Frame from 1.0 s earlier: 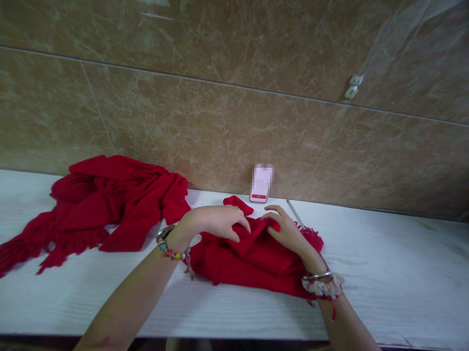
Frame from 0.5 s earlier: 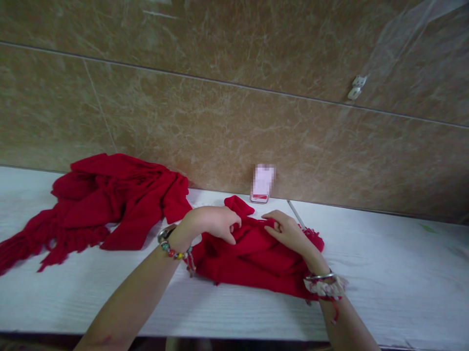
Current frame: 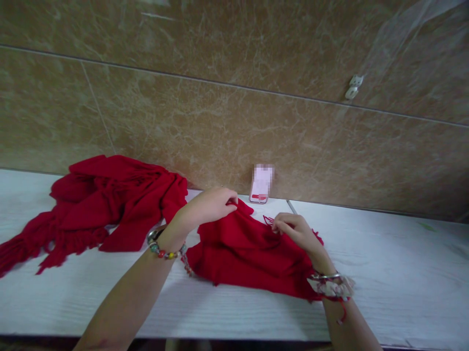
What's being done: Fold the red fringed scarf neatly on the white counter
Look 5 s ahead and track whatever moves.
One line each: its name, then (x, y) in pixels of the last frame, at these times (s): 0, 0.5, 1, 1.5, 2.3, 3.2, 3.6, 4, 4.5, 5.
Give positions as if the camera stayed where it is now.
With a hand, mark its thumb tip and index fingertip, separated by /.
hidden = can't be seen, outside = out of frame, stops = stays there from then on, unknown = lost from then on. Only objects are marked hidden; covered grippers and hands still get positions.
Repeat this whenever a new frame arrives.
red fringed scarf: (249, 253) (248, 254) (248, 249) (250, 241) (245, 248) (249, 248) (239, 243) (233, 245) (236, 244) (226, 241)
left hand: (234, 207)/(235, 211) (249, 211)/(257, 217) (244, 200)/(253, 205) (221, 185)/(223, 189) (216, 206)/(212, 204) (233, 255)/(241, 220) (220, 236)/(220, 217) (206, 242)/(199, 210) (202, 225)/(194, 196) (189, 216)/(189, 189)
right hand: (274, 221)/(275, 233) (263, 234)/(252, 221) (269, 223)/(274, 223) (290, 209)/(293, 210) (295, 218)/(287, 208) (251, 233)/(252, 219) (249, 230)/(254, 220) (243, 230)/(250, 223) (251, 213)/(252, 206) (251, 202)/(249, 201)

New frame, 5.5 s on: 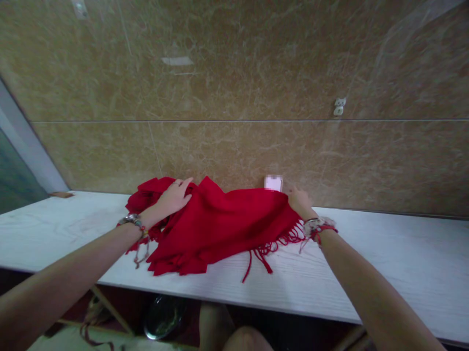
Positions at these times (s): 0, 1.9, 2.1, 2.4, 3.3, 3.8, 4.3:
red fringed scarf: (220, 224) (223, 258) (223, 258) (215, 262) (214, 259) (221, 257) (210, 256)
left hand: (189, 194)/(190, 179) (182, 208)/(183, 205) (181, 205)/(182, 194) (168, 214)/(172, 199) (187, 223)/(199, 216) (227, 223)/(232, 215) (239, 232)/(242, 223)

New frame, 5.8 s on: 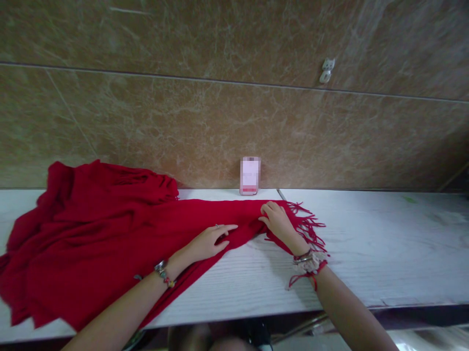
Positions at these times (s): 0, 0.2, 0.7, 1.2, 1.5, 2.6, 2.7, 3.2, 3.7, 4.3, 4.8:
red fringed scarf: (161, 249) (159, 248) (159, 248) (159, 250) (168, 261) (177, 262) (179, 262) (178, 252) (174, 251) (167, 248) (167, 248)
left hand: (228, 247)/(239, 230) (220, 228)/(226, 216) (218, 227)/(225, 217) (218, 223)/(221, 214) (221, 235)/(219, 220) (218, 245)/(224, 227) (225, 232)/(227, 219) (241, 227)/(240, 213) unknown
right hand: (260, 217)/(259, 215) (262, 217)/(257, 221) (258, 242)/(251, 234) (278, 213)/(273, 214) (279, 225)/(277, 232) (273, 243)/(268, 219) (271, 243)/(268, 219) (276, 238)/(273, 217) (298, 263)/(285, 235) (300, 258)/(285, 245) (307, 246)/(291, 238)

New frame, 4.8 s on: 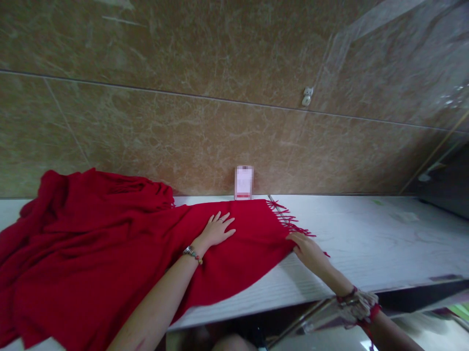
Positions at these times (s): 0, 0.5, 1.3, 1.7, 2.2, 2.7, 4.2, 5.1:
red fringed scarf: (165, 255) (167, 254) (165, 256) (170, 259) (176, 263) (184, 269) (209, 262) (207, 261)
left hand: (235, 230)/(233, 219) (235, 230)/(234, 219) (227, 220)/(224, 213) (225, 222)/(219, 213) (240, 224)/(234, 214) (224, 218)/(215, 208) (216, 209)/(218, 209) (196, 210)/(202, 209)
right hand: (297, 246)/(283, 240) (317, 236)/(302, 235) (277, 227)/(270, 218) (244, 227)/(245, 215) (260, 228)/(259, 216) (271, 229)/(270, 217) (291, 228)/(288, 218) (264, 205)/(260, 203)

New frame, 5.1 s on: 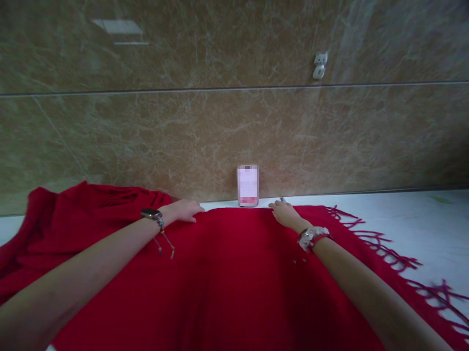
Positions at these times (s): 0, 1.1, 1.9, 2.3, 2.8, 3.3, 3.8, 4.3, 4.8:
red fringed scarf: (205, 283) (194, 294) (195, 260) (197, 253) (195, 256) (195, 266) (192, 266) (188, 276) (189, 278)
left hand: (193, 221)/(200, 219) (111, 285)/(139, 281) (186, 269)/(195, 245) (187, 261)/(195, 241) (177, 258)/(204, 252) (171, 253)/(198, 248) (162, 289)/(190, 287) (155, 310)/(184, 310) (161, 313)/(180, 308)

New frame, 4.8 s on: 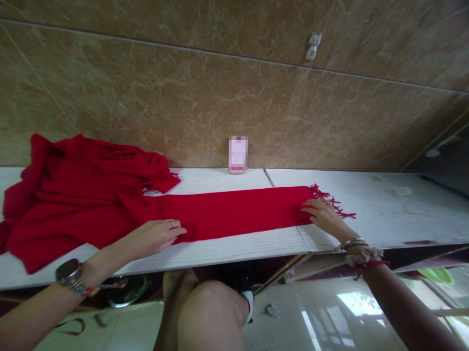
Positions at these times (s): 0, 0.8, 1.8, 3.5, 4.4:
left hand: (173, 234)/(185, 234) (174, 241)/(185, 239) (227, 214)/(227, 201) (222, 213)/(222, 200) unknown
right hand: (311, 215)/(299, 212) (300, 223)/(289, 222) (331, 215)/(318, 208) unknown

